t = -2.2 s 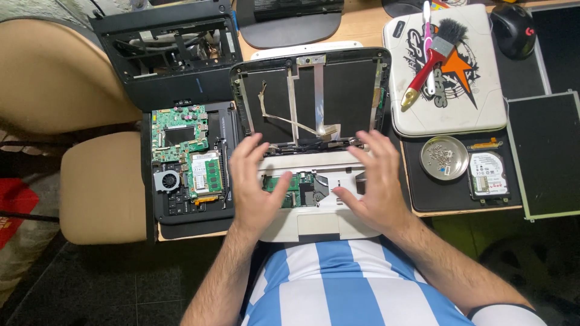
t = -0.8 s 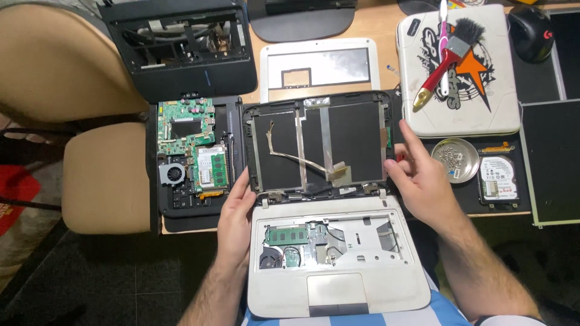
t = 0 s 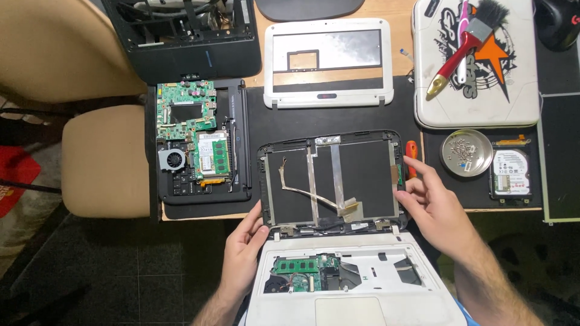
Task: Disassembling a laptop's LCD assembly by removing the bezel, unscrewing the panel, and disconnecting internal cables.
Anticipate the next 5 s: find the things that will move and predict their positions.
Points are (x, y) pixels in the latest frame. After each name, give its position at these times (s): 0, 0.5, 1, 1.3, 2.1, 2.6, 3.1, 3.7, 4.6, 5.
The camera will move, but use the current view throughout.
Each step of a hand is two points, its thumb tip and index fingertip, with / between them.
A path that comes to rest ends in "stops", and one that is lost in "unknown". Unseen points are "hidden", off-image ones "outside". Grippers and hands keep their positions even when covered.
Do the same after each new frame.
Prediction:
white netbook with open lid: (337, 235) (334, 226) stops
beige display cable: (310, 195) (310, 195) (310, 183) (310, 181) (317, 173) (312, 171) stops
left hand: (266, 228)/(260, 201) (268, 214)/(261, 192) (289, 156)/(278, 150) (288, 152)/(285, 152) (309, 139)/(305, 139) (301, 141)/(299, 142) stops
right hand: (401, 193)/(404, 159) (394, 190)/(398, 156) (386, 177)/(395, 133) (355, 145)/(357, 117) (325, 138)/(326, 131) (320, 138)/(324, 135) stops

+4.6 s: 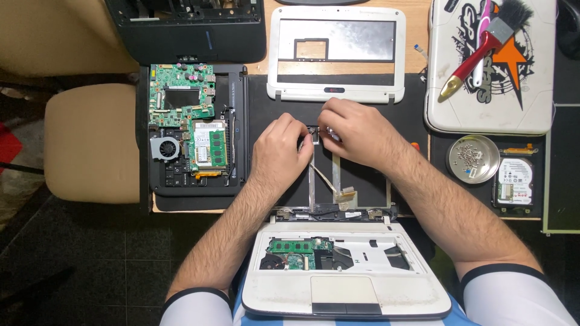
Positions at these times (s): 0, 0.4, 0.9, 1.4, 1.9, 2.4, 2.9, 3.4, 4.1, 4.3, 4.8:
left hand: (306, 136)/(303, 137) (307, 136)/(304, 137) (313, 135)/(308, 131) (312, 133)/(311, 131) (314, 135)/(313, 131) (309, 136)/(314, 130) (309, 134)/(313, 130) (308, 135)/(312, 127) (306, 138)/(307, 134) (306, 138)/(306, 137) (309, 136)/(310, 131)

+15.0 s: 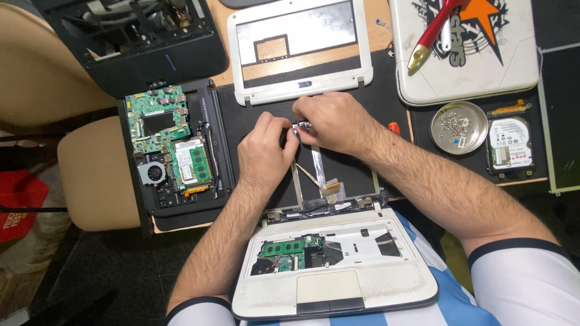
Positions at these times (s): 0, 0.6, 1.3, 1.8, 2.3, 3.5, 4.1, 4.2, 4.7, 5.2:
left hand: (289, 132)/(288, 127) (290, 132)/(291, 129) (286, 133)/(286, 127) (289, 135)/(290, 129) (291, 129)/(291, 127) (287, 132)/(284, 128) (273, 136)/(276, 132) (274, 139)/(277, 135) (282, 143)/(286, 134) (286, 146)/(287, 136)
right hand: (300, 124)/(302, 115) (301, 124)/(303, 116) (311, 130)/(305, 127) (312, 130)/(306, 127) (305, 128)/(304, 124) (307, 124)/(306, 120) (307, 130)/(304, 126) stops

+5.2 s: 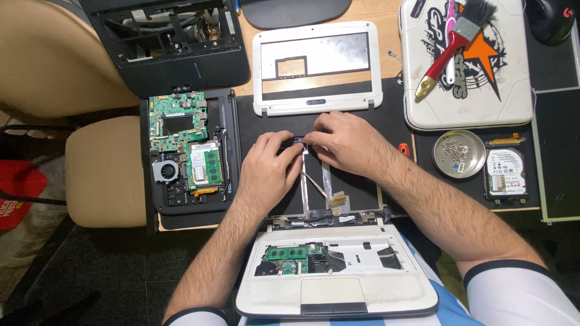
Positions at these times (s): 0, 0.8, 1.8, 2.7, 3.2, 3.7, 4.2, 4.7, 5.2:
white netbook with open lid: (327, 227) (327, 227) (327, 227) (327, 227) (327, 227) (328, 228) (326, 224) (319, 159) (318, 145)
left hand: (298, 156)/(300, 147) (301, 158)/(297, 147) (304, 162)/(299, 148) (264, 177)/(266, 167) (257, 208)/(253, 202) (261, 226)/(255, 201) (251, 230)/(244, 185) (263, 174)/(239, 135) (275, 160)/(240, 121)
right hand: (317, 147)/(315, 141) (319, 150)/(317, 143) (319, 149)/(315, 142) (318, 144)/(316, 140) (383, 187)/(384, 183) (393, 237)/(393, 200) (398, 229)/(404, 183) (370, 187)/(393, 136) (352, 182)/(383, 130)

